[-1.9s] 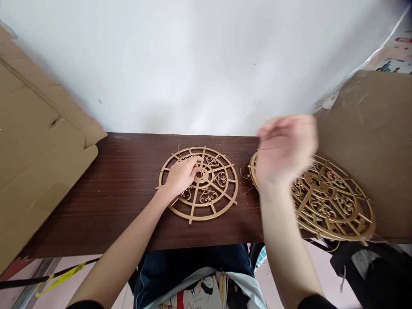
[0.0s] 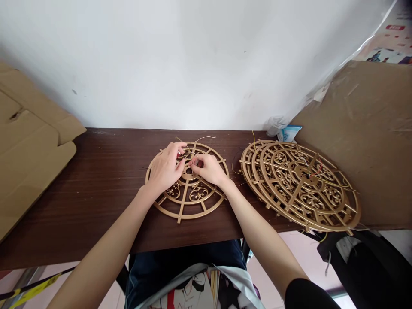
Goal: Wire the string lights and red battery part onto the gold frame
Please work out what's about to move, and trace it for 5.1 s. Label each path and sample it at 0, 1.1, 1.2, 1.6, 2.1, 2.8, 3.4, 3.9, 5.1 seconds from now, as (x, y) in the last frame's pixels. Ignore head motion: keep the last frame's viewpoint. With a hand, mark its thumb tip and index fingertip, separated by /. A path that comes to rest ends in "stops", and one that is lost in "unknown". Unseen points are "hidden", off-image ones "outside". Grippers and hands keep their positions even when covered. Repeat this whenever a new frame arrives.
thin gold wire: (189, 156) (202, 147) (204, 147) (205, 148) (200, 158) (193, 160) (182, 151) (184, 153) (188, 152)
left hand: (183, 161)/(186, 149) (193, 173)/(189, 174) (194, 172)/(186, 175) (189, 169)/(183, 173) (187, 169)/(187, 172) (190, 168)/(184, 173) (182, 156)/(180, 162) stops
right hand: (193, 167)/(192, 169) (196, 153)/(198, 153) (197, 152)/(200, 152) (200, 152)/(202, 150) (195, 160)/(195, 154) (192, 165)/(191, 160) (188, 171)/(184, 169) (186, 170)/(186, 172) (186, 164)/(186, 166)

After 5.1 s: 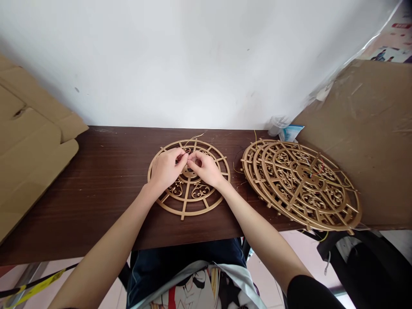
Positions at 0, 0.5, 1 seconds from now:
thin gold wire: (189, 150) (189, 150) (199, 147)
left hand: (186, 155)/(184, 161) (186, 154)/(188, 155) (182, 152)/(181, 141)
right hand: (188, 162)/(188, 164) (187, 160)/(187, 161) (198, 147)/(198, 147)

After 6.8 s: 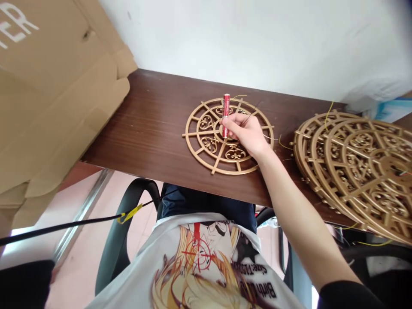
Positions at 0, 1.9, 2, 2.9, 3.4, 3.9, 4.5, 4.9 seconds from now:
thin gold wire: (230, 118) (227, 116) (229, 111) (239, 96) (232, 104) (231, 100) (233, 105) (240, 101)
red battery: (226, 116) (224, 116) (224, 113) (203, 94) (215, 106) (217, 109) (219, 112) (215, 108)
right hand: (220, 118)/(224, 126) (219, 118)/(218, 126) (220, 117)/(219, 124) (240, 101)/(234, 106) (228, 109)/(224, 118) (229, 109)/(226, 114) (232, 107)/(229, 109) (245, 99)/(241, 105)

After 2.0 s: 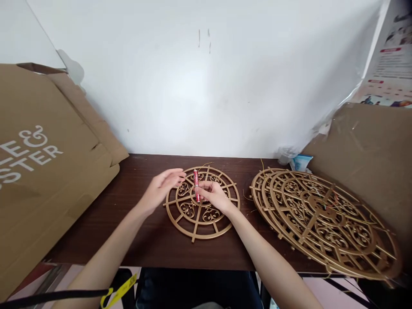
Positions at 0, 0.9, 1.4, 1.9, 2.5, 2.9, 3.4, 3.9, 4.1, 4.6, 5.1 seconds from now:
thin gold wire: (200, 184) (205, 173) (202, 178) (200, 176) (203, 178) (206, 176) (202, 179) stops
red battery: (197, 185) (180, 174) (190, 181) (192, 182) (194, 184) (190, 181) (190, 181) (186, 179) (182, 175) (187, 179) (186, 178)
left hand: (181, 177)/(183, 171) (188, 170)/(193, 174) (202, 182)/(204, 180) unknown
right hand: (194, 190)/(195, 193) (205, 178)/(203, 179) (199, 183)/(198, 188) (199, 183)/(199, 185) (201, 180)/(201, 181) (208, 176)/(207, 178) (201, 182)/(201, 183) stops

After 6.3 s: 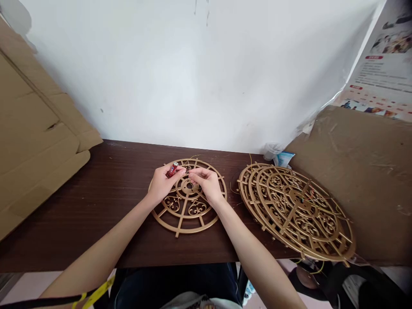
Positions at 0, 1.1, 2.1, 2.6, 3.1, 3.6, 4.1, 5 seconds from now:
thin gold wire: (188, 172) (190, 171) (192, 169) (192, 168) (192, 169) (198, 163) (186, 171) (176, 179)
red battery: (172, 171) (173, 171) (183, 179) (183, 181) (180, 184) (170, 178) stops
left hand: (185, 171)/(184, 172) (184, 170)/(184, 166) (190, 175)/(191, 169) (190, 176)/(191, 169) (191, 177)/(190, 172) (177, 161)/(174, 163) stops
right hand: (188, 174)/(189, 173) (191, 171)/(192, 173) (192, 171)/(192, 172) (191, 171)/(192, 173) (191, 172)/(191, 173) (199, 166)/(200, 167) (191, 172)/(190, 174) (172, 193)/(174, 197)

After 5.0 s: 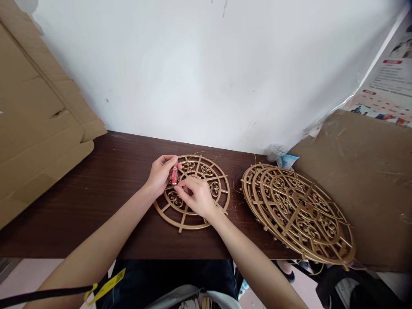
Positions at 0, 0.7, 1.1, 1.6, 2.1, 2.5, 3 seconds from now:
right hand: (177, 188)/(178, 192) (181, 187)/(182, 192) (180, 187)/(182, 194) (181, 188)/(183, 194) (182, 187)/(184, 194) (183, 188)/(188, 196) (184, 188)/(189, 196)

